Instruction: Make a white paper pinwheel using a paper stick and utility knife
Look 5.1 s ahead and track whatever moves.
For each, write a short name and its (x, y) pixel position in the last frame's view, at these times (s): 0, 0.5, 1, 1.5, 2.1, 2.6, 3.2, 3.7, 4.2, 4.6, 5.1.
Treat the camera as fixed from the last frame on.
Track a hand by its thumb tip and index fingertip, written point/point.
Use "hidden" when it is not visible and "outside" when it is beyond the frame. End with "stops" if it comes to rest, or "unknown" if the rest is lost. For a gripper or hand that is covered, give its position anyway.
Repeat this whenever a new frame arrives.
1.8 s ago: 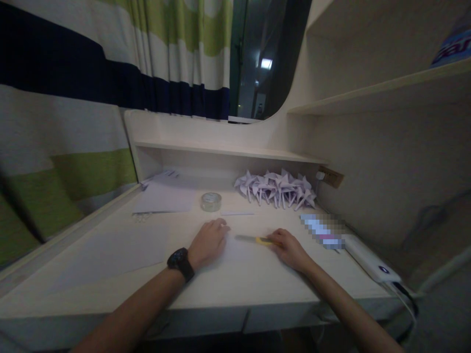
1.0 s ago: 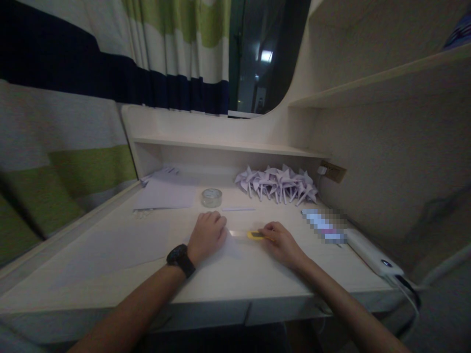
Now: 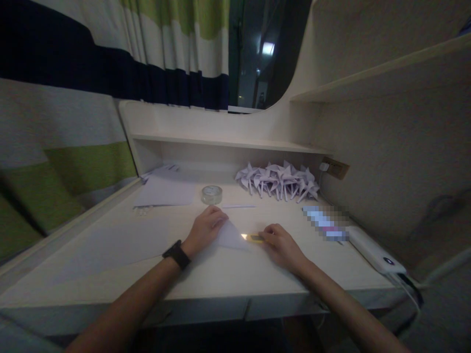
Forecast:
folded white paper triangle: (226, 237) (226, 237) (225, 236) (225, 249) (227, 231) (226, 237) stops
left hand: (223, 220)/(228, 221) (222, 220)/(227, 220) (225, 224)/(226, 216) (219, 259)/(232, 263) (227, 216)/(231, 207) (232, 244)/(237, 229) (234, 243)/(237, 224) (240, 240)/(246, 227) (235, 238)/(240, 225) (237, 239)/(243, 227) (237, 238)/(244, 227)
right hand: (264, 243)/(258, 239) (265, 244)/(257, 238) (270, 237)/(263, 230) (275, 244)/(267, 235) (262, 237)/(254, 236) (260, 238)/(252, 234) (262, 238)/(254, 234) (264, 236)/(256, 232) (268, 238)/(261, 234) (252, 239)/(246, 227) (246, 237)/(244, 235)

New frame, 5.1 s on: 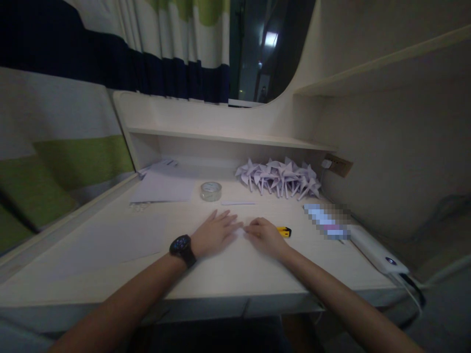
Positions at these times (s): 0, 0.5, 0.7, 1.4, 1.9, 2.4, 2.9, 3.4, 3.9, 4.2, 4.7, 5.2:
yellow utility knife: (262, 231) (262, 234) (263, 235) (261, 238) (261, 240) (260, 241) stops
left hand: (236, 236)/(244, 225) (236, 237)/(243, 228) (236, 238)/(242, 228) (235, 238)/(243, 227) (238, 242)/(240, 230) (237, 236)/(236, 232) (236, 233)/(234, 231) (236, 231)/(234, 231) (236, 231)/(234, 232) (236, 231)/(234, 231) (227, 236)/(235, 227) (227, 237)/(234, 226)
right hand: (246, 235)/(243, 233) (256, 237)/(251, 233) (257, 238)/(253, 234) (255, 242)/(253, 243) (255, 244)/(253, 244) (254, 244)/(252, 244) (252, 244)/(251, 245) (251, 245)/(252, 247) (246, 249)/(240, 239) (243, 256)/(239, 248) (244, 253)/(241, 249) (252, 244)/(247, 235)

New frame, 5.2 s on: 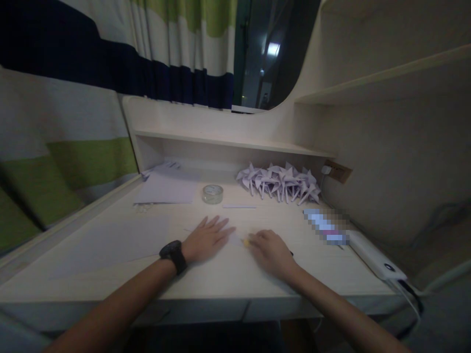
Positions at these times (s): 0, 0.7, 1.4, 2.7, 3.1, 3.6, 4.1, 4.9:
yellow utility knife: (258, 244) (257, 247) (257, 245) (273, 243) stops
folded white paper triangle: (227, 238) (227, 239) (227, 239) (225, 236) (225, 237) (231, 218) (224, 237) (226, 242)
left hand: (228, 239)/(236, 229) (227, 239)/(235, 229) (225, 237)/(235, 229) (224, 242)/(219, 237) (219, 237)/(215, 245) (231, 209)/(226, 219) (220, 219)/(210, 223) (240, 236)/(239, 220)
right hand: (253, 247)/(248, 238) (251, 248)/(247, 245) (253, 248)/(249, 245) (271, 244)/(266, 240) stops

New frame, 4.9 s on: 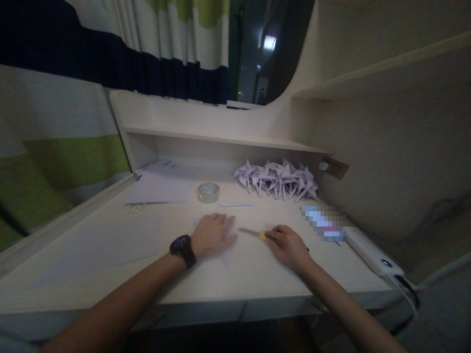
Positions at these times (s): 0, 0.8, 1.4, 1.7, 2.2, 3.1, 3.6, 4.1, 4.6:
folded white paper triangle: (222, 241) (221, 244) (221, 251) (221, 243) (216, 231) (216, 227) (219, 222) (219, 224) (222, 225)
left hand: (236, 235)/(235, 219) (233, 227)/(227, 225) (233, 222)/(227, 223) (227, 216)/(224, 217) (221, 216)/(217, 217) (222, 213)/(218, 213) (220, 211)/(221, 211) (224, 217)/(221, 202) (223, 219)/(218, 220)
right hand: (267, 239)/(264, 235) (265, 240)/(262, 235) (265, 239)/(263, 235) (266, 239)/(263, 235) (266, 238)/(262, 232) (231, 225)/(229, 223) (237, 217)/(237, 218) (234, 221)/(233, 220) (257, 230)/(254, 221)

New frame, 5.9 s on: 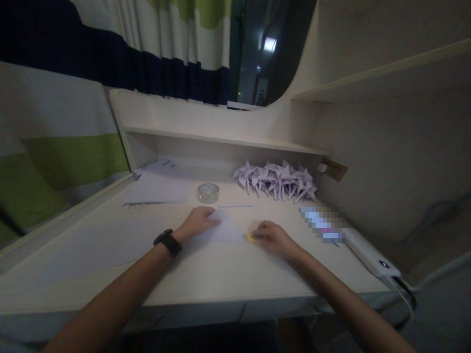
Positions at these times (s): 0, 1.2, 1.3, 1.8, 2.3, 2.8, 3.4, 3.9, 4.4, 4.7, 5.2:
yellow utility knife: (259, 239) (258, 241) (258, 241) (257, 244) (256, 245) (255, 246) (255, 247) (255, 246) (272, 248) (277, 233) (276, 223)
folded white paper triangle: (220, 229) (219, 235) (219, 235) (220, 236) (220, 237) (220, 238) hidden hidden (222, 239) (221, 237) (223, 233)
left hand: (221, 221)/(213, 223) (235, 234)/(238, 221) (235, 238)/(239, 226) (234, 239)/(238, 226) unknown
right hand: (255, 241)/(249, 237) (252, 246)/(249, 243) (252, 246)/(249, 242) (255, 245)/(249, 242) (251, 247)/(248, 245) (250, 248)/(246, 245) (250, 247)/(247, 247) (249, 249)/(246, 247) (267, 248)/(262, 246) (273, 235)/(270, 232) (268, 222)/(269, 220)

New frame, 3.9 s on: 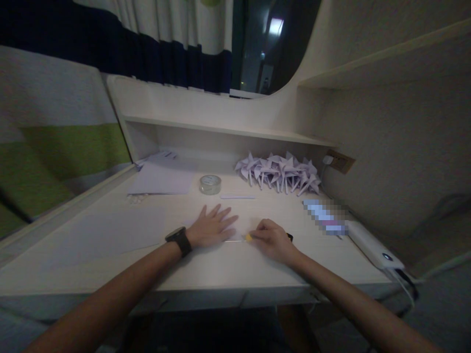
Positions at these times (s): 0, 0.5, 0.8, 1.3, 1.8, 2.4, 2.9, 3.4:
yellow utility knife: (257, 237) (274, 239) (279, 225) (279, 215) (280, 221) (280, 221) (274, 216) (276, 219)
folded white paper triangle: hidden (224, 230) (223, 227) (225, 224) (223, 202) (223, 208) (221, 220) (221, 218)
right hand: (251, 239)/(248, 238) (269, 239)/(264, 237) (275, 226)/(272, 223) (270, 214)/(271, 212) (233, 200)/(230, 204) (236, 207)/(239, 212) (265, 216)/(268, 211) (273, 219)/(274, 218)

